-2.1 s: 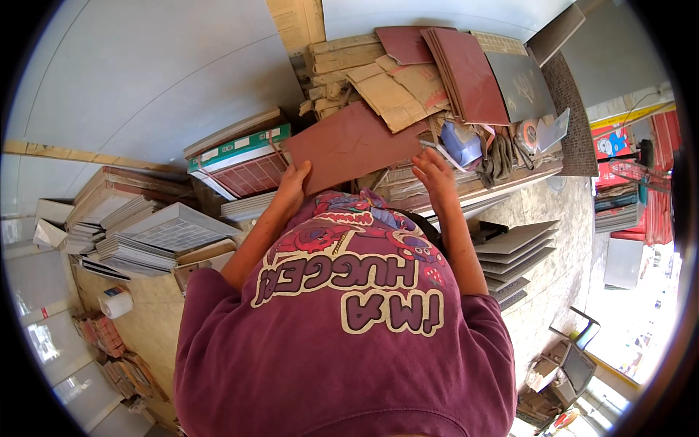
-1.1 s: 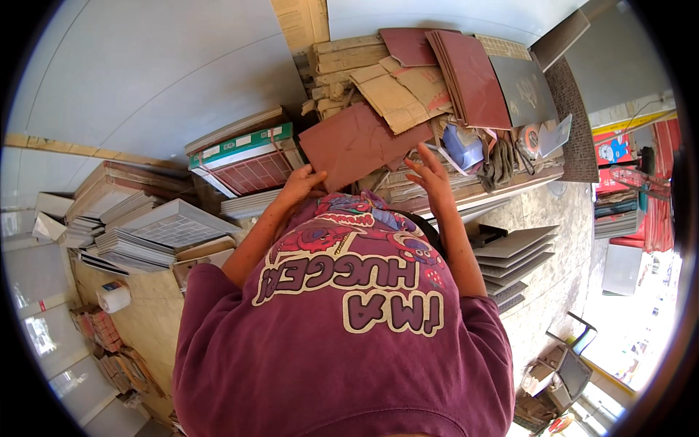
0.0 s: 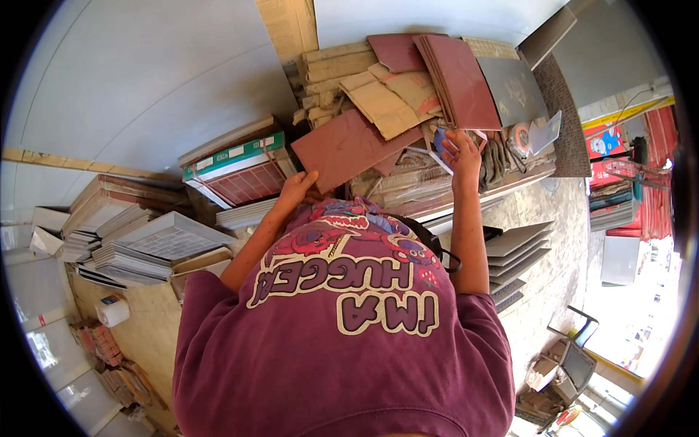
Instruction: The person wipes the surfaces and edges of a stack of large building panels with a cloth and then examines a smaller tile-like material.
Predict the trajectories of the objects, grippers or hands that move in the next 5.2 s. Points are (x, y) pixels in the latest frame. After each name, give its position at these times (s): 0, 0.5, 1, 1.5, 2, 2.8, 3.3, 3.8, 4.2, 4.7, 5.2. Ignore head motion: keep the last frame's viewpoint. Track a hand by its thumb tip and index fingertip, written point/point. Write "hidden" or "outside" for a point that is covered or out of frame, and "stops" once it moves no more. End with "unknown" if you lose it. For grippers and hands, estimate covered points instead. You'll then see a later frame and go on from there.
reddish-brown rectangular tile: (463, 82) (464, 83) (462, 102) (463, 102) (464, 103) (462, 108) (415, 126) (353, 156) (346, 163) (332, 172) (327, 170)
left hand: (316, 170)/(321, 180) (317, 170)/(320, 181) (317, 171)/(319, 181) (317, 170)/(320, 179) (317, 170)/(320, 178) (316, 170)/(316, 172) (298, 156)/(291, 150) (275, 146)/(289, 140) (279, 159)/(287, 152) (268, 172)/(274, 168) (270, 178)/(274, 175)
right hand: (459, 135)/(456, 131) (463, 126)/(458, 133) (460, 154)/(454, 158) (462, 149)/(458, 145) (462, 149)/(458, 146) (460, 155)/(458, 148) (452, 181)/(449, 176) (421, 194)/(412, 190) (410, 196)/(400, 189) (393, 197)/(386, 185) (397, 190)/(394, 171)

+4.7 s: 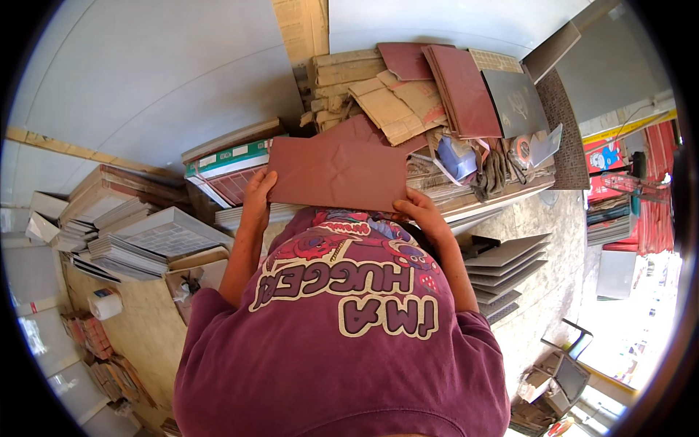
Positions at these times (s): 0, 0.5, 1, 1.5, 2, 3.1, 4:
reddish-brown rectangular tile: (337, 174) (333, 173) (348, 168) (350, 169) (352, 168) (359, 164) (362, 160)
left hand: (273, 172)/(279, 168) (275, 178)/(278, 176) (299, 185)/(302, 184) (306, 191)/(306, 189) (305, 185)/(306, 180) (322, 191)/(317, 181) (323, 192)/(319, 181)
right hand: (396, 202)/(389, 190) (400, 195)/(397, 177) (417, 185)/(416, 172) (421, 184)/(421, 170) (416, 185)/(419, 173) (413, 184)/(418, 167) (410, 184)/(413, 164)

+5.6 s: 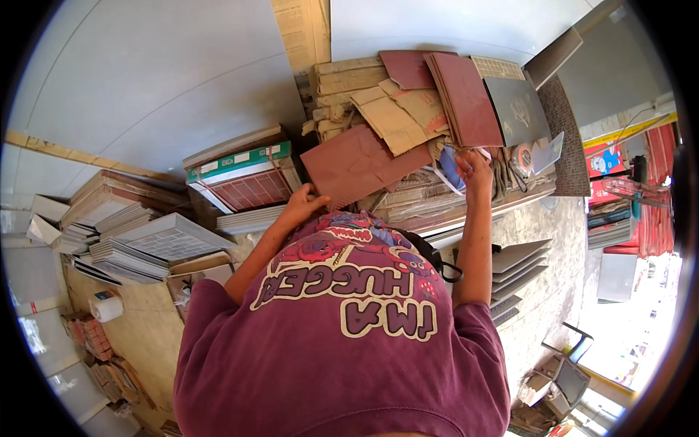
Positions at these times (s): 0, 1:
right hand: (473, 153)/(472, 150) (470, 136)/(467, 148)

